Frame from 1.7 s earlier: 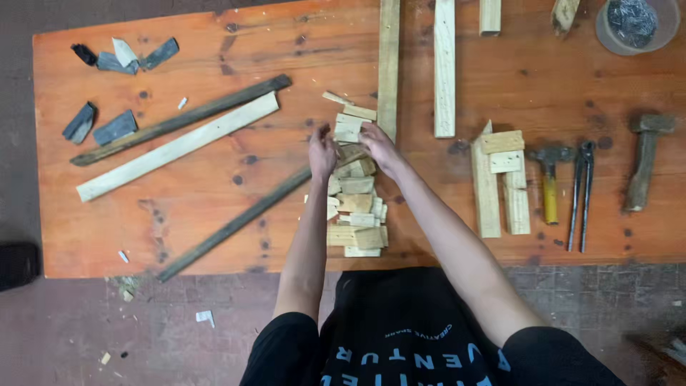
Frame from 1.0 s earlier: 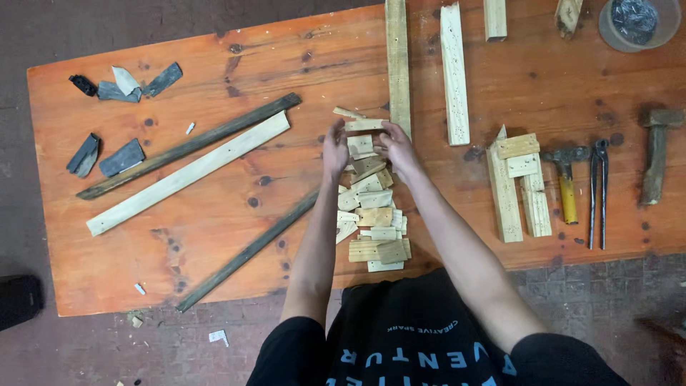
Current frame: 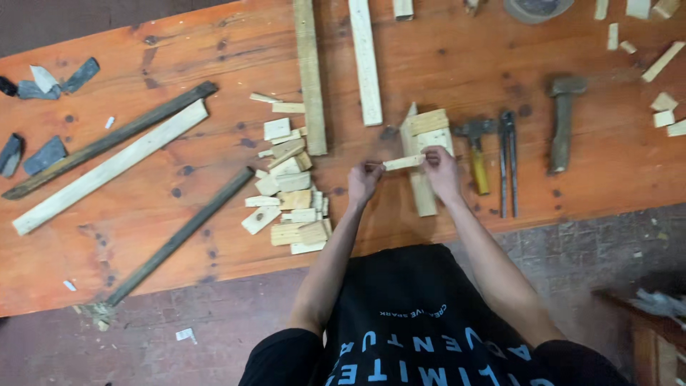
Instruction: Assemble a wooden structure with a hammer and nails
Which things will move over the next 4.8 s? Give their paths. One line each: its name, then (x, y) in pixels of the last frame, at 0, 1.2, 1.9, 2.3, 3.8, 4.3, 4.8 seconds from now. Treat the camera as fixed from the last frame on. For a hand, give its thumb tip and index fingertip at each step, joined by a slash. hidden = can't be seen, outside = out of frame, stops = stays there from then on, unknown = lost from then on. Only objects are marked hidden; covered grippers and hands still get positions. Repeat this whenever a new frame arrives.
small narrow wooden slat: (403, 163) (434, 156) (433, 156) (437, 155) (440, 149) stops
left hand: (385, 168)/(381, 163) (418, 160)/(415, 160) (418, 161)/(415, 159) (427, 152)/(425, 151) (513, 36)/(514, 40) (508, 36)/(510, 41) (521, 31)/(520, 30)
right hand: (422, 159)/(424, 150) (450, 161)/(451, 147) (450, 159)/(452, 147) (446, 161)/(451, 148) outside outside (526, 23)/(529, 15)

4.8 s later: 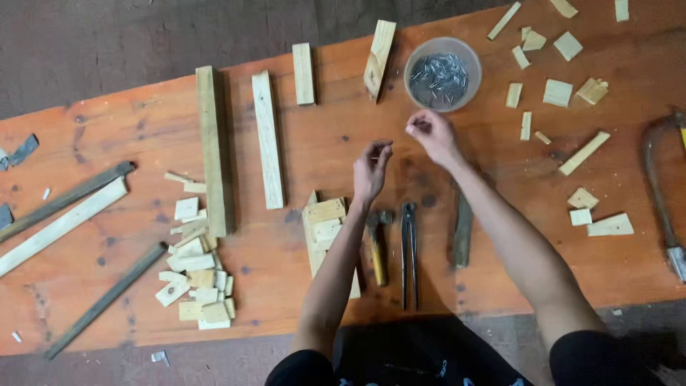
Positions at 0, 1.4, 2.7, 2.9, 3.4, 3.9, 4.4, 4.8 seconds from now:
yellow-handled hammer: (376, 236) (371, 237) (371, 240) (349, 252) (327, 258) (332, 254) (327, 262) (331, 260)
small steel nail: (408, 129) (311, 250) (313, 249) (314, 249) hidden hidden hidden hidden
left hand: (387, 147)/(390, 143) (312, 252)/(314, 249) (314, 253)/(316, 249) (315, 252)/(317, 248) (316, 250)/(317, 245) (315, 253)/(314, 247) (316, 259)/(303, 242) (328, 280)/(293, 255)
right hand: (407, 128)/(408, 121) (359, 261)/(379, 253) (366, 254)/(378, 257) (355, 267)/(353, 280) (335, 271)/(339, 287) (340, 269)/(344, 283) (337, 274)/(336, 290) (336, 271)/(333, 290)

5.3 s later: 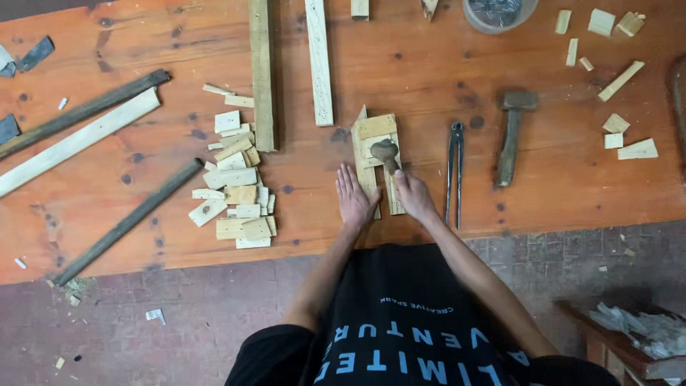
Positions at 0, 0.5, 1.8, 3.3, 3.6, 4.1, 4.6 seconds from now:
yellow-handled hammer: (389, 161) (386, 163) (386, 164) (430, 159) (430, 156) (435, 152) (435, 152)
left hand: (381, 189)/(349, 167) (382, 190)/(350, 168) (382, 191)/(350, 169) (378, 183)/(350, 167) (379, 174)/(356, 154) (424, 149)/(414, 128) (455, 80)/(452, 73)
right hand: (396, 173)/(393, 190) (391, 172)/(392, 190) (395, 173)/(393, 194) (426, 175)/(433, 173) (427, 173)/(435, 170) (456, 146)/(454, 151) (497, 61)/(500, 64)

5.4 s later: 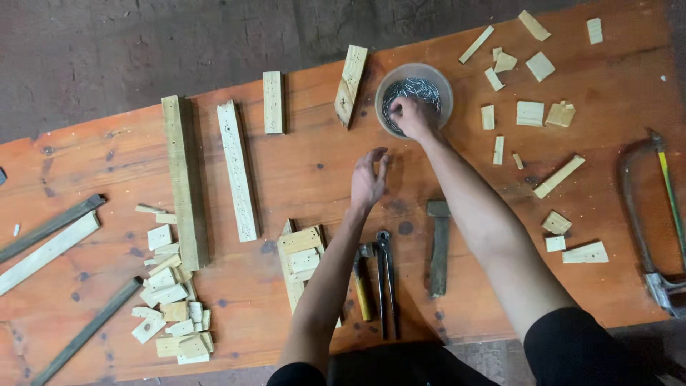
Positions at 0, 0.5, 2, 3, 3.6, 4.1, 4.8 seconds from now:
left hand: (386, 156)/(386, 150) (375, 159)/(376, 153) (308, 291)/(311, 287) (296, 284)/(305, 282) (305, 284)/(308, 281) (315, 283)/(313, 278) (314, 285)/(312, 281)
right hand: (392, 117)/(391, 109) (388, 109)/(386, 109) (318, 285)/(317, 279) (315, 283)/(316, 279) (312, 291)/(310, 287) (313, 290)/(310, 286) (313, 284)/(314, 281)

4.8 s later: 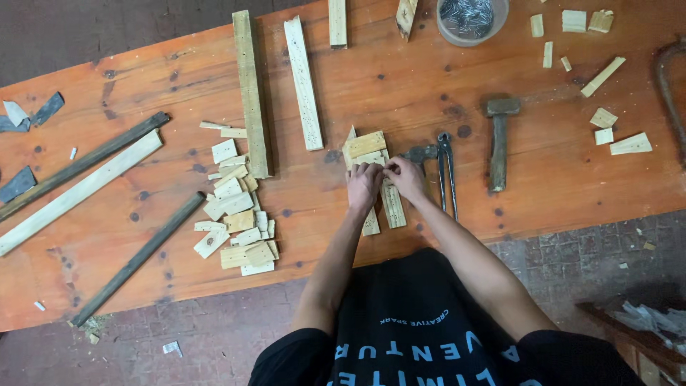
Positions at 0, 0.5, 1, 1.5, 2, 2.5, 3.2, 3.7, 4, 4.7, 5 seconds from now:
yellow-handled hammer: (420, 160) (420, 160) (421, 166) (423, 168) (424, 168) (422, 178) (410, 189) (409, 184) (403, 176) (408, 187) (404, 198)
left hand: (383, 175)/(381, 171) (384, 175)/(380, 171) (382, 176)/(378, 173) (384, 176)/(382, 172) (382, 174)/(382, 171) (384, 173)/(380, 172) (373, 179)/(346, 167) (374, 178)/(346, 166) (373, 178)/(347, 165) (385, 199)/(345, 182) (392, 205)/(355, 176)
right hand: (383, 172)/(385, 168) (411, 182)/(428, 173) (420, 185)/(432, 176) (420, 184)/(432, 179) (419, 180)/(432, 178) (431, 185)/(438, 185) (424, 194)/(429, 185) (421, 186)/(427, 178) (417, 175)/(423, 169) (414, 195)/(418, 202) (418, 199)/(428, 192)

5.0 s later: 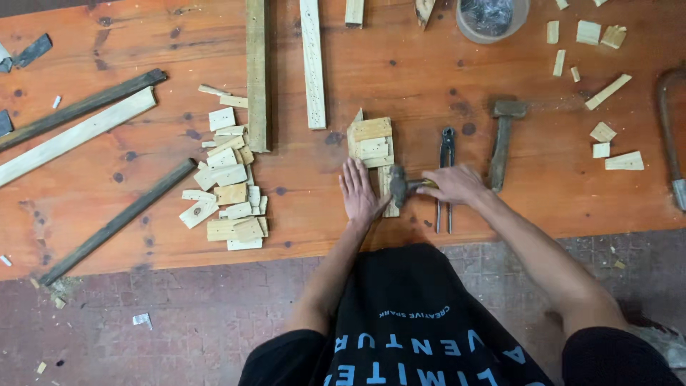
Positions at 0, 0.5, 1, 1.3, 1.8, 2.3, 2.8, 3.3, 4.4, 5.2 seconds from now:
yellow-handled hammer: (409, 187) (409, 172) (406, 167) (398, 179) (409, 175) (411, 172) (412, 189) (414, 180) (409, 170) (401, 175)
left hand: (392, 195)/(359, 161) (395, 191)/(372, 156) stops
right hand: (420, 191)/(430, 186) (421, 174)/(425, 162) (420, 166)/(421, 157) (409, 177)/(411, 171) (422, 175)/(425, 166) (423, 174)/(430, 163) (425, 194)/(430, 196) (427, 185)/(435, 173) (419, 173)/(428, 162) (415, 179)/(421, 172)

